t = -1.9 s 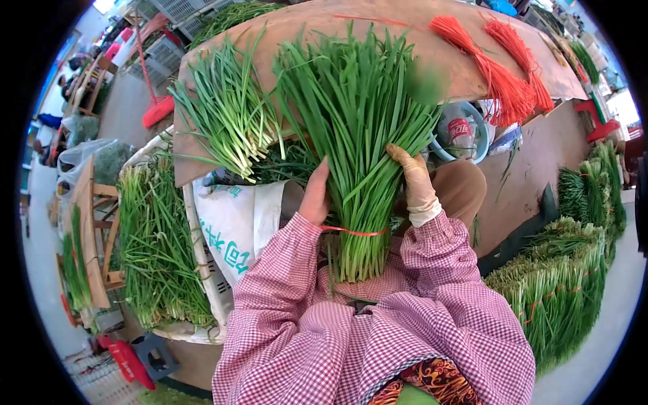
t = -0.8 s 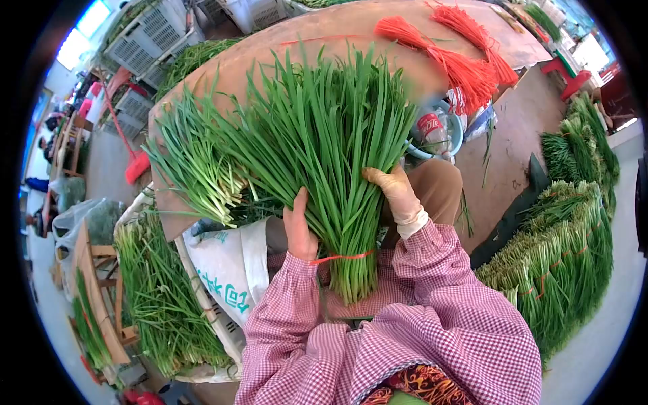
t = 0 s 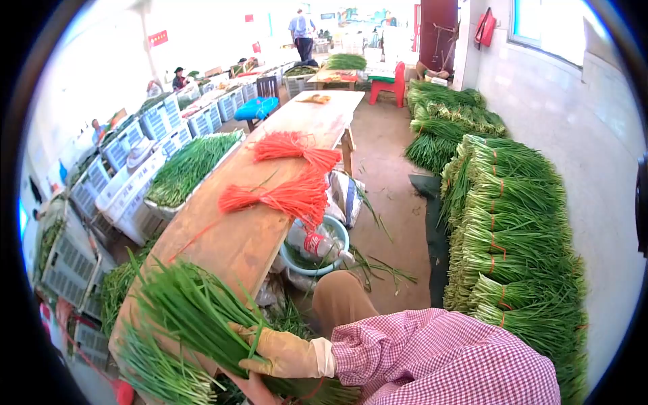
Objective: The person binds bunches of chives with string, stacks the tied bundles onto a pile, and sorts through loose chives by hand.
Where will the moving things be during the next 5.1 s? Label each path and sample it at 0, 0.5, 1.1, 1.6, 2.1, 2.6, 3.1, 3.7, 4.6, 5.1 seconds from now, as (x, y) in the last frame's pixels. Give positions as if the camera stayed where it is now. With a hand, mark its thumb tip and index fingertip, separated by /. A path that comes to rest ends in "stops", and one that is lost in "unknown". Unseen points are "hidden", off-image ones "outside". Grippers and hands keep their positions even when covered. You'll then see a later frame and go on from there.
bundle of chives tied with red string: (238, 339) (253, 356) (261, 339) stops
short green chive leaf piece: hidden hidden hidden (216, 378) (242, 343) (225, 331) (223, 328) (222, 334) (222, 327) (237, 330)
left hand: (252, 364)/(220, 359) (252, 360)/(235, 351) (244, 356)/(231, 349) (248, 366)/(206, 370) (244, 348)/(231, 341) (222, 322)/(212, 324) (228, 327)/(219, 329) (224, 336)/(195, 333) (226, 326)/(215, 329) (244, 336)/(232, 333)
right hand: (249, 363)/(235, 324) (255, 356)/(245, 317) (263, 319)/(260, 305) (259, 318)/(257, 306) stops

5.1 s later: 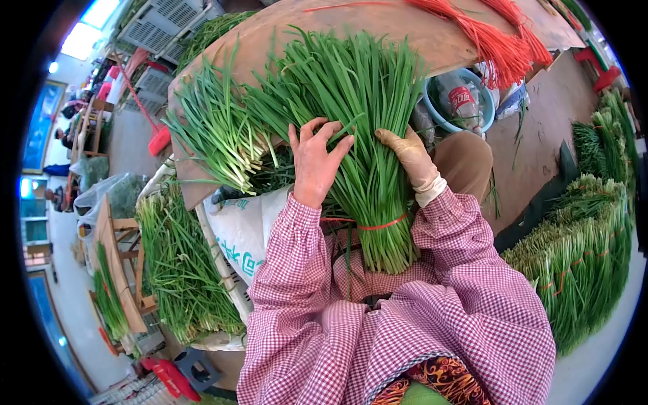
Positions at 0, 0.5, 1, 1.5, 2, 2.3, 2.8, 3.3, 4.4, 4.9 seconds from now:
short green chive leaf piece: (345, 129) (350, 136) (340, 144) (353, 143) (325, 175) (296, 214) (311, 225) (346, 173) hidden hidden
yellow-tipped chive leaf: hidden (324, 89) (319, 94) (312, 111) (301, 171) (346, 171) hidden hidden hidden hidden
left hand: (349, 140)/(337, 127) (354, 140)/(336, 133) (349, 143)/(336, 124) (345, 146)/(344, 138) (333, 170)/(331, 162) (307, 184)/(310, 173) (320, 211)/(287, 185) (352, 151)/(320, 130) (333, 147)/(321, 132) (310, 145)/(310, 133)
right hand: (381, 129)/(382, 119) (387, 123)/(410, 99) (339, 127)/(343, 112) (369, 116)/(368, 116) (367, 163)/(360, 144) (356, 166)/(354, 159) (449, 107)/(452, 99) (370, 141)/(367, 125) (369, 134)/(378, 97) (383, 126)/(384, 103)

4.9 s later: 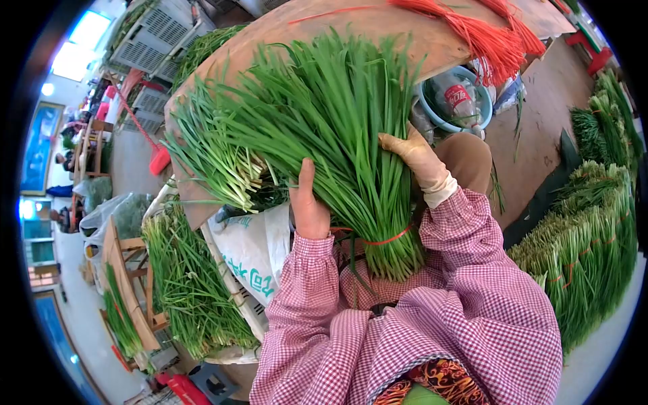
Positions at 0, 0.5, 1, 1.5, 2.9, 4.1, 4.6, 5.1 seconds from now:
bundle of chives tied with red string: (359, 164) (357, 163) (355, 159) (364, 160) (362, 153) (366, 157) (369, 150) (366, 150)
left hand: (306, 162)/(306, 148) (315, 163)/(303, 149) (316, 169)/(302, 152) (359, 160)/(356, 140) (328, 157)/(333, 144) (278, 121)/(277, 110) (338, 113)/(334, 100) (329, 111)/(315, 108)
right hand: (379, 137)/(378, 112) (373, 140)/(376, 108) (378, 136)/(382, 114) (378, 138)/(381, 117) (389, 136)/(388, 124) (388, 130)/(385, 117) stops

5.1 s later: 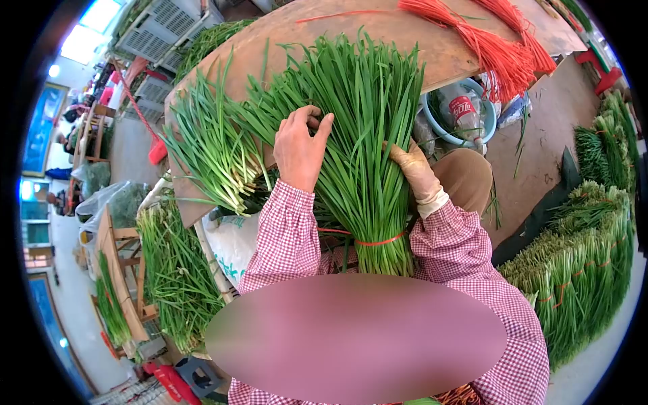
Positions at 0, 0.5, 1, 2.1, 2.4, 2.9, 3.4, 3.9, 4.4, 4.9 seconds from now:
bundle of chives tied with red string: (362, 164) (359, 164) (366, 164) (361, 170) (365, 167) (358, 172) (350, 169) (359, 171) (363, 176) (366, 179)
left hand: (328, 120)/(314, 115) (328, 127)/(322, 126) (336, 132)/(334, 124) (313, 219)/(306, 213) (362, 181)/(321, 155) (330, 166)/(316, 149) (328, 164)/(316, 150) (320, 181)/(312, 162) (311, 179)/(308, 161) (313, 181)/(304, 164)
right hand: (386, 143)/(385, 131) (387, 142)/(384, 131) (385, 143)/(384, 131) (386, 143)/(383, 130) (383, 146)/(382, 131) (381, 155)/(383, 135) (366, 153)/(372, 126) (387, 161)/(393, 137) (388, 161)/(391, 138) (391, 163)/(402, 126)

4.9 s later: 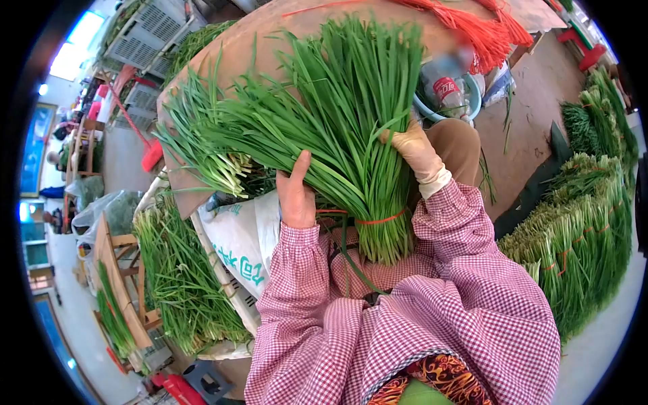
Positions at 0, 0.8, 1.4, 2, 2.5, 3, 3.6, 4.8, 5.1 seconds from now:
bundle of chives tied with red string: (356, 150) (345, 121) (227, 55) (487, 90) (330, 154) (206, 235) (220, 220) (182, 292) (146, 301)
left hand: (306, 154)/(297, 142) (312, 160)/(309, 139) (184, 123)/(204, 70) (402, 284)/(413, 255) (346, 180)/(285, 96) (178, 317)/(164, 266) (186, 306)/(176, 263) (311, 355)/(283, 323) (191, 401)/(143, 346)
right hand: (379, 131)/(386, 99) (377, 113)/(371, 87) (370, 152)/(347, 117) (580, 77)/(535, 31) (320, 115)/(328, 33) (298, 170)/(289, 137) (399, 146)/(395, 132) (210, 277)/(179, 232) (204, 297)/(141, 200)

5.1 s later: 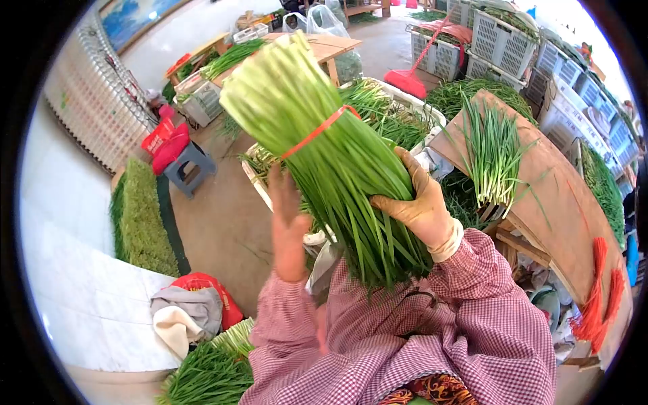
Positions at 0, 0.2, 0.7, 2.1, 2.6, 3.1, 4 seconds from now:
bundle of chives tied with red string: (339, 167) (345, 178) hidden (386, 176) (407, 157) (416, 159) (423, 160)
left hand: (300, 215)/(277, 168) (315, 203)/(315, 168) unknown
right hand: (378, 201)/(393, 147) (381, 217)/(382, 153) (450, 289)/(443, 276) (404, 74)/(386, 86) (440, 68)/(429, 71) (449, 80)/(435, 79) (457, 92)/(443, 93)

